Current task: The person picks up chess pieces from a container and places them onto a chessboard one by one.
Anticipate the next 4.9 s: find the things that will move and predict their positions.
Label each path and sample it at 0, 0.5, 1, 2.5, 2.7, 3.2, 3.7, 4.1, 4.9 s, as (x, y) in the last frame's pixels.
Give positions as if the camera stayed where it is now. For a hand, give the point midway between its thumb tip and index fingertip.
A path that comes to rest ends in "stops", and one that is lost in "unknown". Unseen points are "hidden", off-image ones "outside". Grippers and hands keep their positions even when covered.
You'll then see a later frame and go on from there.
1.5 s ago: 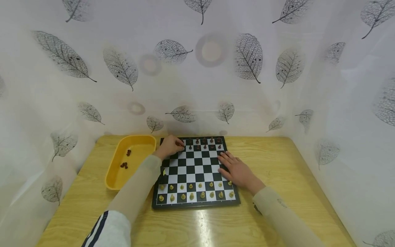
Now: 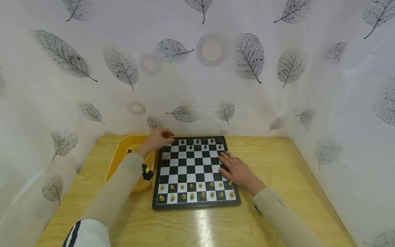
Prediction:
dark brown chess pawn: hidden (148, 172) (148, 172) (149, 172) (149, 172) (149, 171) (146, 168) (144, 158) (151, 143)
left hand: (173, 137) (157, 142) (150, 154) (147, 172) (147, 173) (148, 173) (145, 169) (144, 158) (151, 144)

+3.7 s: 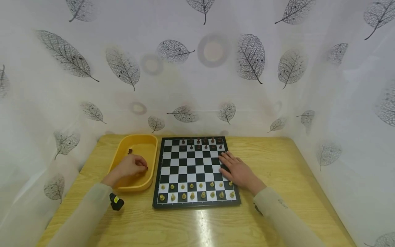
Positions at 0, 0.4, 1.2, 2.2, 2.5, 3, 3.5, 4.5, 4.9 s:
dark brown chess pawn: (147, 168) (145, 157) (152, 143) (174, 143) (176, 144) stops
left hand: (146, 169) (145, 158) (152, 144) (174, 142) (176, 143) (177, 146) (177, 148) (176, 144) (162, 133)

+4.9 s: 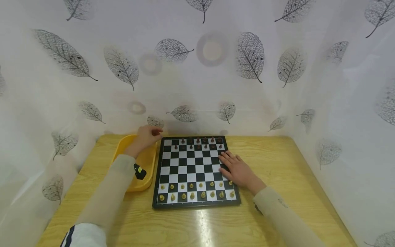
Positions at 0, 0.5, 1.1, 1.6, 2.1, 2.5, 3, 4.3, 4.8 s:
dark brown chess knight: (129, 152) (129, 152) hidden hidden (133, 158) (134, 159) (134, 159) (137, 142) (142, 129)
left hand: (162, 133) (141, 139) (136, 148) (133, 150) (133, 153) (135, 153) (134, 159) (138, 145) (145, 132)

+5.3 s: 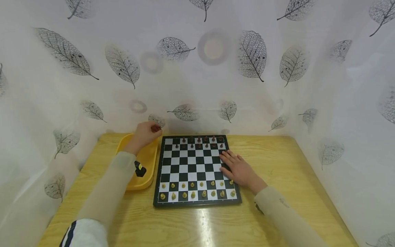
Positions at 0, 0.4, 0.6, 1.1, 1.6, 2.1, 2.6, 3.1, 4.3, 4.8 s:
dark brown chess knight: (156, 128) (163, 132) (165, 132) (170, 134) (173, 135) (173, 137) (175, 138) stops
left hand: (161, 130) (166, 134) (169, 134) (172, 136) (175, 137) (175, 139) (176, 139) (176, 139) (160, 130) (143, 139)

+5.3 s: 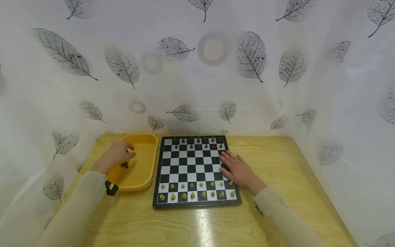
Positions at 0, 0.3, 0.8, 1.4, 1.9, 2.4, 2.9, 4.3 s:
dark brown chess rook: (127, 165) (127, 165) (129, 167) (131, 166) (134, 163) (136, 152) (140, 138) (159, 132)
left hand: (134, 152) (132, 156) (130, 160) (133, 162) (133, 165) (135, 155) (141, 140) (162, 133)

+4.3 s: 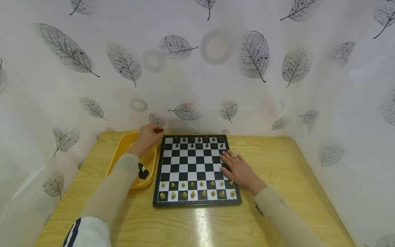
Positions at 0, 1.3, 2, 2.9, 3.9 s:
dark brown chess rook: (160, 130) (167, 136) (168, 139) stops
left hand: (163, 132) (167, 136) (168, 138) (168, 139) (142, 138)

